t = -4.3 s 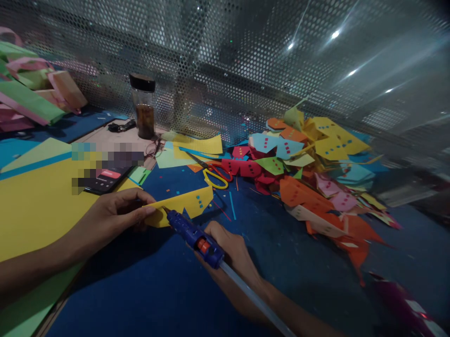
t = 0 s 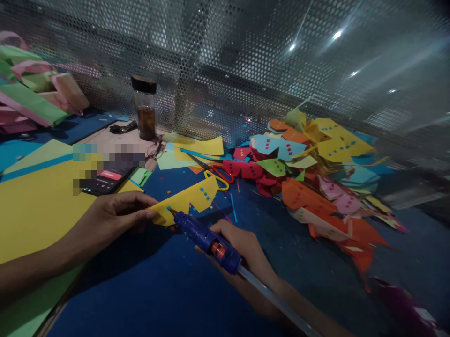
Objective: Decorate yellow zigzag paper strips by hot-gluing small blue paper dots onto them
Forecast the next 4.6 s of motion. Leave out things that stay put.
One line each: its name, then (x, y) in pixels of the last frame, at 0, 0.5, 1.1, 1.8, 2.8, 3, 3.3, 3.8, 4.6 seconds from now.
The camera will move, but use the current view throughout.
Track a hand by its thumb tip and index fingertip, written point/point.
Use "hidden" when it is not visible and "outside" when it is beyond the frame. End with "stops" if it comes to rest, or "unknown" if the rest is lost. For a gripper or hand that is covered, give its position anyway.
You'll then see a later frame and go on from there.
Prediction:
right hand: (208, 250)/(208, 246) (206, 250)/(206, 243) (205, 248)/(207, 245) (203, 249)/(206, 249) (204, 243)/(208, 247) (204, 242)/(208, 244) (204, 247)/(207, 247) (214, 254)/(215, 253) (208, 251)/(212, 254)

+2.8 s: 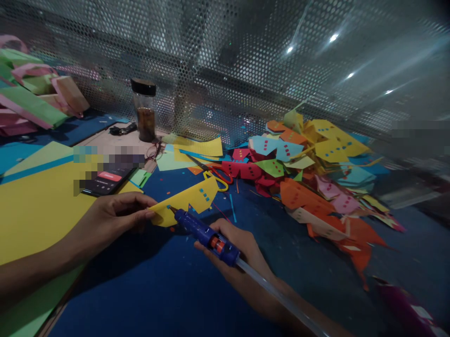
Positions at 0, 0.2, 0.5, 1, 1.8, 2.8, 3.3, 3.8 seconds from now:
right hand: (203, 243)/(207, 248) (203, 242)/(207, 244) (204, 247)/(206, 247) (213, 254)/(214, 253) (207, 251)/(211, 254) (209, 247)/(216, 255) (212, 248)/(219, 256) (215, 248)/(223, 257)

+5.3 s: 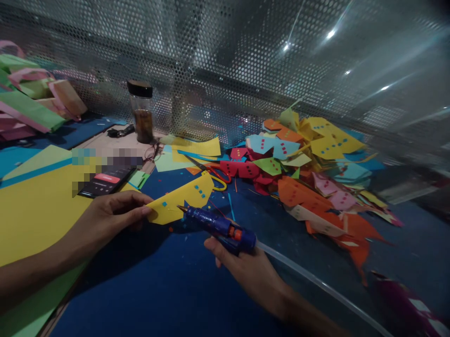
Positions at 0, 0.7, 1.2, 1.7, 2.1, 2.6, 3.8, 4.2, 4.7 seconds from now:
yellow zigzag paper strip: (181, 197) (174, 186) (176, 188) (176, 187) (178, 190) (181, 194) (183, 201) stops
blue hot glue gun: (221, 229) (225, 235) (215, 240) (219, 238) (227, 240) (210, 238) (212, 248) stops
small blue paper dot: (165, 204) (157, 193) (158, 195) (159, 196) (161, 197) (164, 202) (165, 207) stops
small blue paper dot: hidden hidden hidden (184, 223) (178, 215) (170, 209) (172, 215) stops
left hand: (152, 208)/(152, 207) (148, 199)/(146, 199) (149, 200)/(146, 199) (149, 202)/(147, 200) (151, 204)/(150, 201) (153, 207)/(153, 204) (154, 208)/(154, 208) stops
right hand: (204, 239)/(213, 249) (214, 245)/(222, 253) (209, 249)/(222, 257) (211, 248)/(225, 257) (209, 248)/(227, 255) (199, 244)/(216, 252) (224, 244)/(216, 247) stops

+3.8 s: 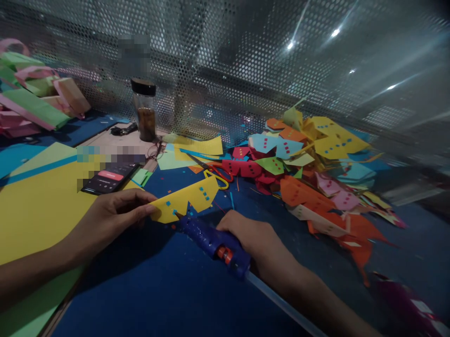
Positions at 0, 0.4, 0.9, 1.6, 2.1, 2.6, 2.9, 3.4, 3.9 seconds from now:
blue hot glue gun: (214, 245) (214, 243) (212, 244) (211, 244) (213, 238) (209, 237) (207, 239) (209, 241) (211, 239)
small blue paper dot: (175, 213) (174, 212) (173, 213) (173, 213) (173, 206) (172, 204) (172, 204) (171, 205) (172, 210)
right hand: (227, 242)/(218, 244) (225, 239)/(219, 243) (228, 240)/(216, 244) (226, 240)/(218, 244) (221, 240)/(213, 239) (205, 242)/(213, 249) (203, 242)/(210, 247) (210, 245)/(211, 245) (221, 237)/(217, 239)

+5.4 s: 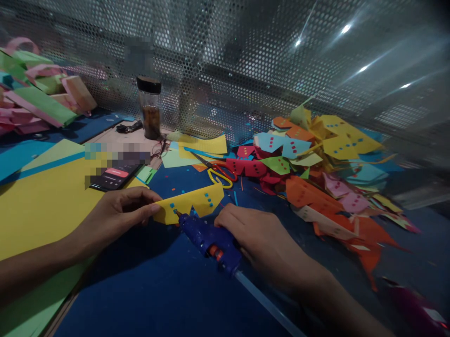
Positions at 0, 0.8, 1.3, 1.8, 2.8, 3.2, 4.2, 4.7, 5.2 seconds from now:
right hand: (230, 230)/(219, 238) (228, 234)/(216, 239) (231, 234)/(218, 239) (224, 233)/(217, 237) (226, 239)/(216, 239) (224, 241)/(217, 240) (222, 240)/(219, 240) (225, 238)/(221, 240) (228, 238)/(225, 241)

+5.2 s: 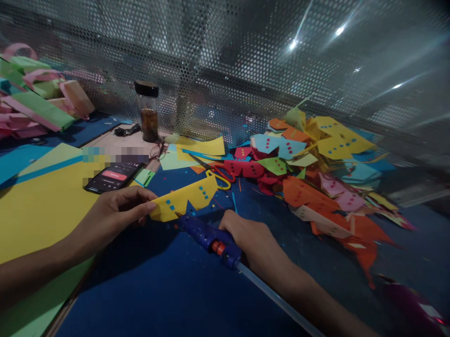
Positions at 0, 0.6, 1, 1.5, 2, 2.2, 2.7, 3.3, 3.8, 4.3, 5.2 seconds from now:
yellow zigzag paper strip: (186, 197) (186, 196) (182, 190) (173, 175) (169, 171) (170, 172) (171, 174) (172, 176) (181, 188) (182, 191) (184, 194)
blue hot glue gun: (210, 241) (210, 240) (215, 237) (233, 215) (228, 216) (227, 216) (224, 217) (232, 219) (226, 235) (217, 240) (213, 239)
small blue paper dot: (168, 201) (168, 201) (165, 196) (156, 184) (152, 180) (153, 181) (155, 182) (156, 185) (163, 196) (165, 198) (166, 200)
small blue paper dot: (172, 207) (172, 207) (169, 201) (162, 187) (158, 184) (158, 185) (160, 187) (162, 189) (168, 200) (170, 203) (170, 205)
small blue paper dot: hidden hidden hidden hidden hidden hidden hidden (190, 207) (177, 210) stops
left hand: (158, 203)/(158, 204) (159, 203)/(157, 203) (159, 197)/(155, 197) (148, 189)/(144, 187) (145, 187)/(141, 187) (143, 186)/(142, 187) (146, 188)/(142, 187) (149, 190)/(144, 188) (155, 198)/(151, 198) (158, 200)/(155, 201) (159, 201)/(156, 202)
right hand: (226, 239)/(223, 242) (224, 237)/(223, 242) (222, 241)/(222, 240) (218, 225)/(226, 230) (220, 225)/(226, 234) (220, 225)/(224, 234) (218, 225)/(225, 233) (218, 232)/(223, 235) (208, 241)/(223, 245) (216, 246)/(217, 242) (216, 244)/(216, 243)

